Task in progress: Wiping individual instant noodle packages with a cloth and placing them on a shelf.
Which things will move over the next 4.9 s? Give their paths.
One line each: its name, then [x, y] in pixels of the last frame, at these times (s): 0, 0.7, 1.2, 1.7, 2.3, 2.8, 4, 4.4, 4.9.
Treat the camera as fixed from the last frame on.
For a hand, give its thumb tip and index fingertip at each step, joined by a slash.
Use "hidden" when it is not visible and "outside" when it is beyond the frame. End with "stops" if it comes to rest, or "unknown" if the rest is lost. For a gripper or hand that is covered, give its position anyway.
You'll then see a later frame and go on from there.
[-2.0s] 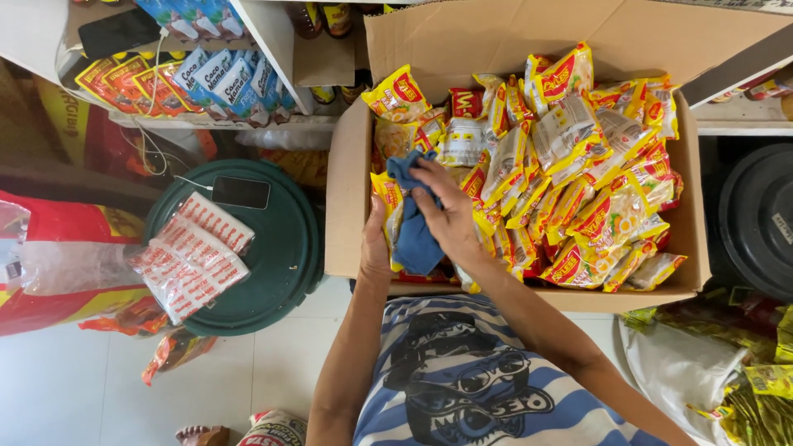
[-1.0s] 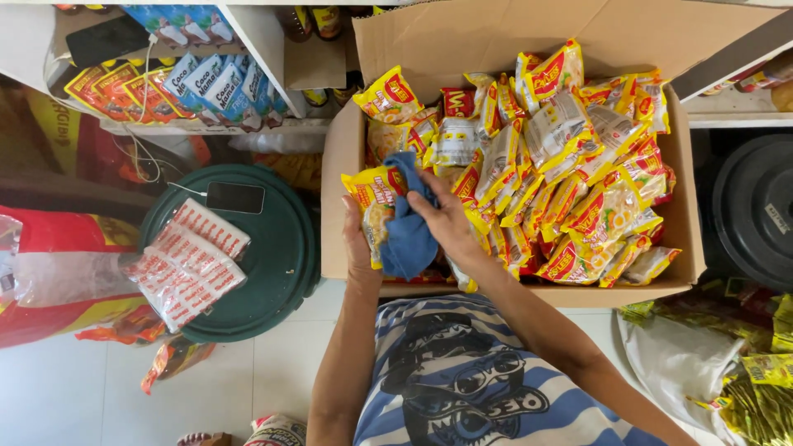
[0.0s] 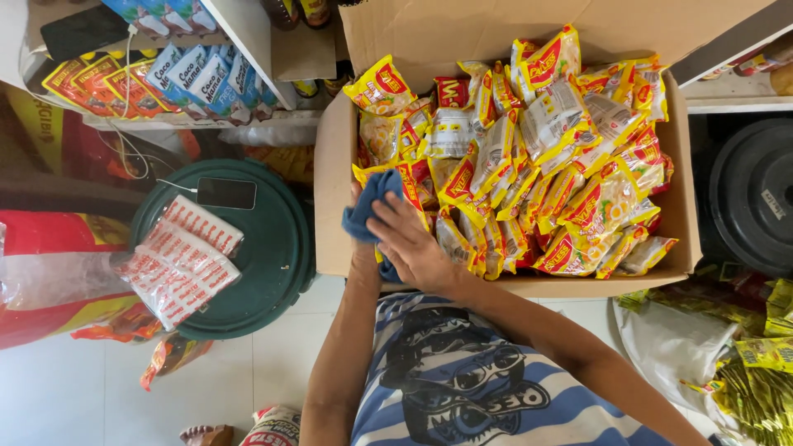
yellow instant noodle packet: [404, 192] [364, 195] [384, 212] [379, 204] [386, 206] [379, 205] [366, 185] [355, 187] [351, 192]
blue cloth: [373, 211] [426, 213] [378, 198] [407, 215] [416, 227] [405, 214] [376, 223] [404, 208] [429, 213]
left hand: [353, 188]/[381, 179] [318, 183]/[352, 165] [354, 193]/[385, 176] [384, 202]/[378, 180] [365, 198]/[375, 184] [341, 188]/[377, 171] [330, 192]/[360, 171] [309, 185]/[335, 160] [300, 192]/[328, 163]
right hand: [378, 243]/[365, 220] [436, 209]/[424, 196] [384, 217]/[368, 195] [401, 178]/[393, 159] [425, 198]/[427, 179] [404, 182]/[406, 156] [393, 247]/[365, 238] [419, 216]/[393, 207] [441, 189]/[426, 176]

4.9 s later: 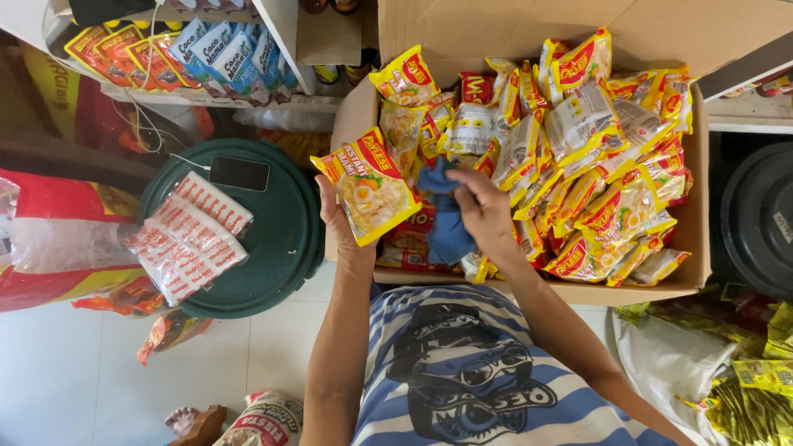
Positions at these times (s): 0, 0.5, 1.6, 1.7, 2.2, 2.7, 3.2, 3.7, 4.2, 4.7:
yellow instant noodle packet: [367, 186] [389, 202] [396, 210] [392, 227] [393, 205] [375, 203] [364, 194] [353, 180] [371, 190] [373, 184]
blue cloth: [444, 211] [430, 206] [423, 182] [400, 174] [437, 190] [389, 171] [414, 197] [379, 174] [398, 192] [438, 180]
left hand: [317, 182]/[345, 156] [383, 195]/[390, 171] [400, 212]/[392, 175] [398, 216]/[392, 178] [354, 194]/[378, 177] [345, 187]/[380, 169] [339, 185]/[345, 168] [361, 183]/[362, 164] [364, 186]/[362, 168] [334, 182]/[345, 158]
right hand: [457, 188]/[443, 173] [434, 173]/[434, 152] [432, 173]/[414, 157] [413, 183]/[390, 173] [448, 161]/[431, 144] [383, 198]/[376, 171] [421, 203]/[410, 178] [374, 199]/[371, 169] [403, 176]/[397, 156] [452, 157]/[439, 159]

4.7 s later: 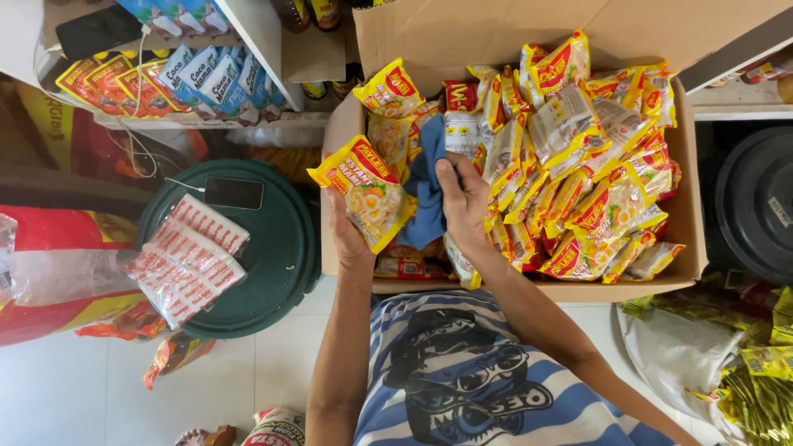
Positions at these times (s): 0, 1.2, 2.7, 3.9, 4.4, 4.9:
yellow instant noodle packet: [364, 193] [373, 193] [361, 169] [390, 166] [388, 172] [390, 174]
blue cloth: [426, 186] [412, 220] [430, 186] [435, 208] [442, 209] [441, 204]
left hand: [325, 193]/[335, 169] [372, 185]/[341, 166] [345, 172]/[335, 159] [370, 165]/[362, 145] [354, 157]/[355, 148] [396, 193]/[371, 170]
right hand: [439, 163]/[425, 165] [407, 183]/[401, 174] [422, 183]/[433, 165] [424, 197]/[432, 166] [429, 195]/[439, 168] [433, 182]/[445, 161]

